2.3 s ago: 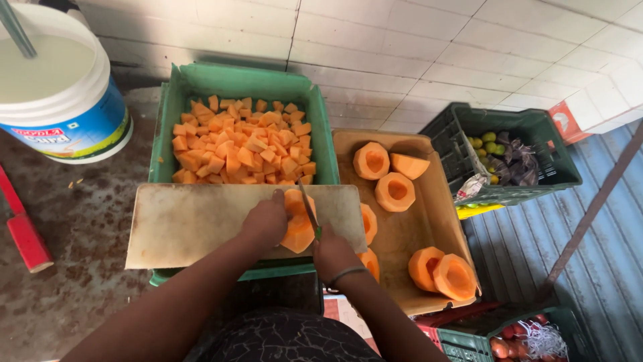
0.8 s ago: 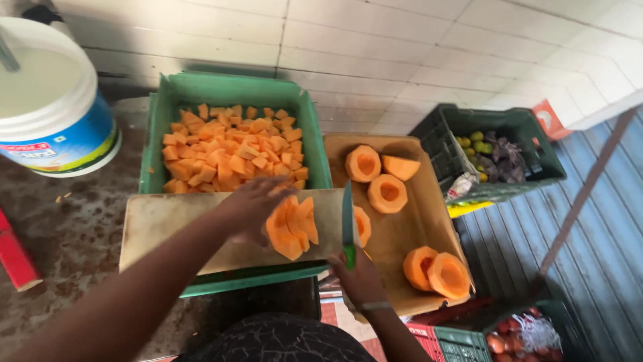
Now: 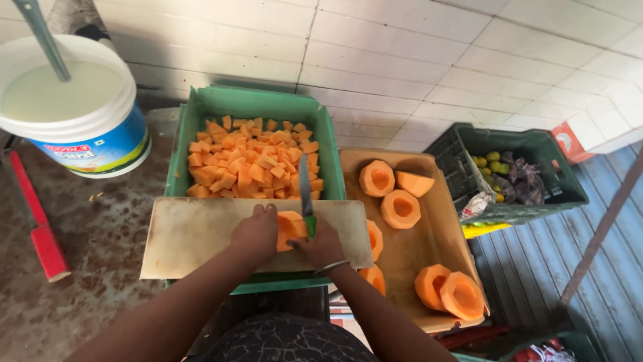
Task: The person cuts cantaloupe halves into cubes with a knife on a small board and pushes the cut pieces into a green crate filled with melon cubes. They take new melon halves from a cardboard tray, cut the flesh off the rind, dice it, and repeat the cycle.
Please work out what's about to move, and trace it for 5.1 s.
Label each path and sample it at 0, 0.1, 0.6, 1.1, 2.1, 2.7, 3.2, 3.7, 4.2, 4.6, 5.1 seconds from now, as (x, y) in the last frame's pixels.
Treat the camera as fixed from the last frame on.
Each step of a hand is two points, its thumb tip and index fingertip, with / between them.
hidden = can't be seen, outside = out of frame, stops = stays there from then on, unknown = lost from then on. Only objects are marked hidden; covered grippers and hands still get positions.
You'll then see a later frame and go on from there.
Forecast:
green-handled knife: (305, 195) (317, 187) (299, 228) (293, 242) (267, 234) (301, 229) (326, 173) (404, 253) (412, 245) (378, 197) (303, 249)
peeled cantaloupe quarter: (289, 229) (285, 230) (294, 225) (295, 224) (284, 219) (278, 222) hidden hidden hidden hidden hidden
peeled cantaloupe half: (373, 280) (373, 280) (373, 280) (373, 280) (373, 280) (373, 280) (373, 280) (373, 280) (387, 272) (363, 226) (223, 212)
left hand: (270, 239)/(271, 212) (265, 237)/(262, 210) (273, 239)/(267, 214) (269, 241)/(266, 217) (251, 238)/(247, 224) (248, 233)/(248, 224) (250, 209)/(247, 197) (298, 280)/(300, 273) (310, 290)/(307, 285) (290, 241)/(288, 236) (212, 216)/(213, 210)
right hand: (288, 241)/(305, 218) (296, 225)/(316, 213) (312, 261)/(318, 257) (304, 269)/(308, 262) (285, 267)/(289, 256) (301, 241)/(307, 229) (336, 188)/(346, 194) (396, 280)/(397, 283) (395, 266)/(399, 273) (363, 243)/(365, 231) (324, 271)/(321, 271)

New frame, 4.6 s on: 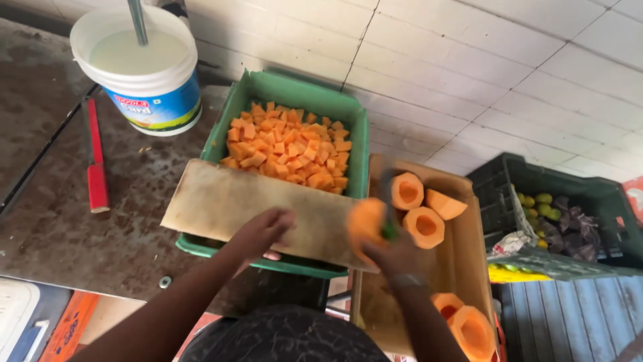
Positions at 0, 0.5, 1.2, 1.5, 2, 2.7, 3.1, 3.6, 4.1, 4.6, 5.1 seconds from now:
green-handled knife: (388, 201) (302, 234) (335, 225) (303, 225) (291, 211) (293, 205) (288, 207) (287, 244) (309, 230) (272, 181) (272, 212)
peeled cantaloupe half: (368, 227) (242, 182) (287, 205) (302, 211) (296, 209) (276, 205) (283, 211) (283, 208) (268, 208) (253, 197) (255, 194)
left hand: (291, 221)/(292, 218) (228, 181)/(232, 178) (269, 194)/(266, 191) (285, 203)/(273, 190) (275, 201)/(270, 181) (268, 198)/(259, 190) (274, 204)/(267, 190) (271, 200)/(264, 189) (254, 191)/(266, 171) (228, 193)/(226, 179) (231, 201)/(225, 186)
right hand: (362, 242)/(367, 233) (316, 260)/(315, 260) (329, 238)/(331, 230) (300, 262)/(309, 252) (293, 253)/(299, 246) (291, 237)/(297, 232) (291, 223)/(300, 226) (286, 270)/(298, 259) (299, 262)/(305, 266) (277, 221)/(287, 212) (279, 237)/(288, 227)

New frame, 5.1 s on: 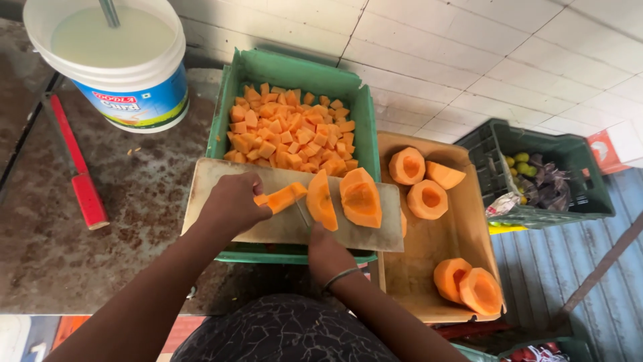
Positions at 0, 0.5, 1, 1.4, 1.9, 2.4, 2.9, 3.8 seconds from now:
green-handled knife: (303, 215) (289, 200) (283, 217) (285, 217) (280, 226) (374, 233) (342, 222) (305, 218)
peeled cantaloupe half: (282, 198) (264, 206) (264, 212) (262, 211) (263, 210) hidden hidden hidden
left hand: (266, 211)/(255, 195) (254, 223)/(241, 207) (258, 229)/(246, 217) (256, 224)/(241, 214) (257, 224)/(243, 210) (325, 155)/(322, 135) (304, 196)/(298, 187) (290, 215)/(281, 208)
right hand: (316, 240)/(321, 228) (306, 242)/(312, 234) (305, 243)/(304, 239) (294, 240)/(298, 230) (294, 257)/(297, 243) (363, 266)/(364, 266) (344, 262)/(351, 250) (324, 249)/(327, 243)

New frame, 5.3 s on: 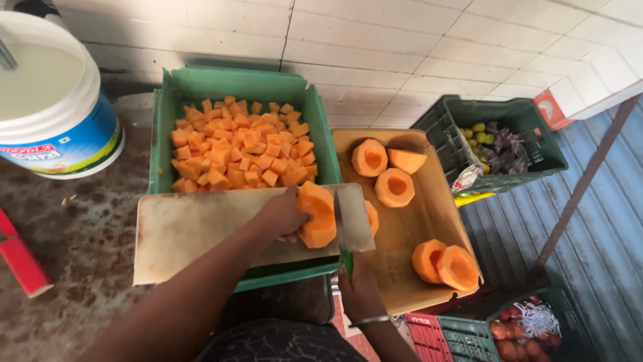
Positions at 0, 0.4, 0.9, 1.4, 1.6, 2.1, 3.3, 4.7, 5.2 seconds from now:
green-handled knife: (342, 231) (325, 221) (316, 225) (317, 240) (288, 220) (283, 226) (276, 240) (335, 242) (358, 231)
peeled cantaloupe quarter: (316, 214) (318, 216) (318, 215) (268, 217) (267, 214) (266, 216) (269, 219) (299, 203) hidden
left hand: (311, 216)/(299, 196) (310, 214)/(301, 204) (307, 209)/(295, 193) (271, 251)/(248, 206) (267, 250)/(247, 202) (261, 254)/(250, 201) (249, 247)/(244, 218) (289, 231)/(298, 216) (325, 216)/(329, 184)
right hand: (341, 267)/(347, 259) (329, 259)/(335, 249) (324, 262)/(328, 251) (324, 282)/(328, 263) (301, 252)/(306, 240) (303, 253)/(305, 248) (295, 260)/(297, 247) (338, 278)/(342, 265) (352, 265)/(358, 254)

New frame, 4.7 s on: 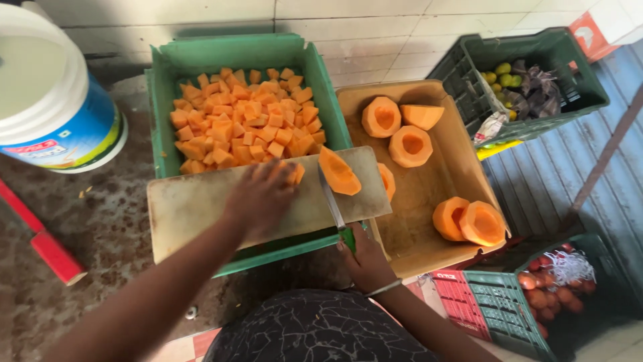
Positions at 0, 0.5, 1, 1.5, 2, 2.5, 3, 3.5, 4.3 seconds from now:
green-handled knife: (335, 209) (358, 195) (372, 197) (383, 198) (308, 189) (311, 199) (293, 207) (311, 208) (407, 163)
cantaloupe wedge: (339, 172) (339, 172) (339, 169) (325, 191) (293, 191) (290, 192) (289, 192) (285, 197) hidden
left hand: (286, 203)/(295, 187) (321, 184)/(322, 149) (342, 153)/(348, 126) (326, 182)/(326, 172) (285, 214)/(277, 180) (279, 216)/(274, 201) (271, 216)/(262, 206) (261, 207)/(254, 195) (253, 120)/(254, 93)
right hand: (340, 245)/(344, 232) (354, 231)/(361, 219) (361, 231)/(369, 226) (371, 232)/(376, 231) (319, 225)/(324, 211) (326, 227)/(330, 218) (319, 236)/(320, 226) (321, 237)/(324, 227) (385, 185)/(401, 182)

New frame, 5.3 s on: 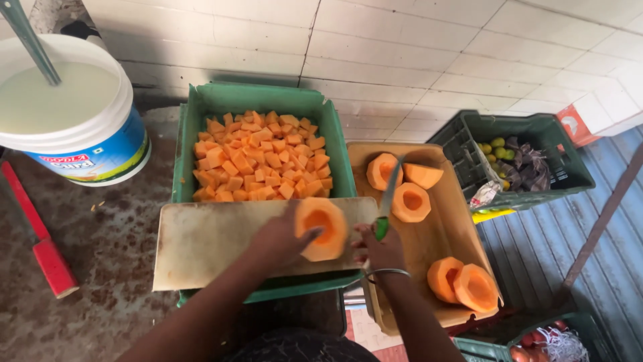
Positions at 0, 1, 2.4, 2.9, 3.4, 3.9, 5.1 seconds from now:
green-handled knife: (388, 198) (313, 256) (350, 260) (291, 231) (287, 247) (274, 237) (301, 226)
peeled cantaloupe half: (320, 228) (279, 230) (278, 246) (271, 234) (275, 226) (274, 232) (278, 227)
left hand: (321, 230)/(301, 203) (275, 231)/(257, 208) (248, 259)/(302, 237) (264, 256)/(248, 220) (264, 254)/(242, 221) (267, 262)/(241, 225) (283, 264)/(271, 222)
right hand: (361, 226)/(364, 233) (321, 279)/(326, 267) (348, 302)/(352, 286) (306, 274)/(311, 257) (299, 271)/(302, 261) (297, 267)/(299, 261) (311, 264)/(316, 248)

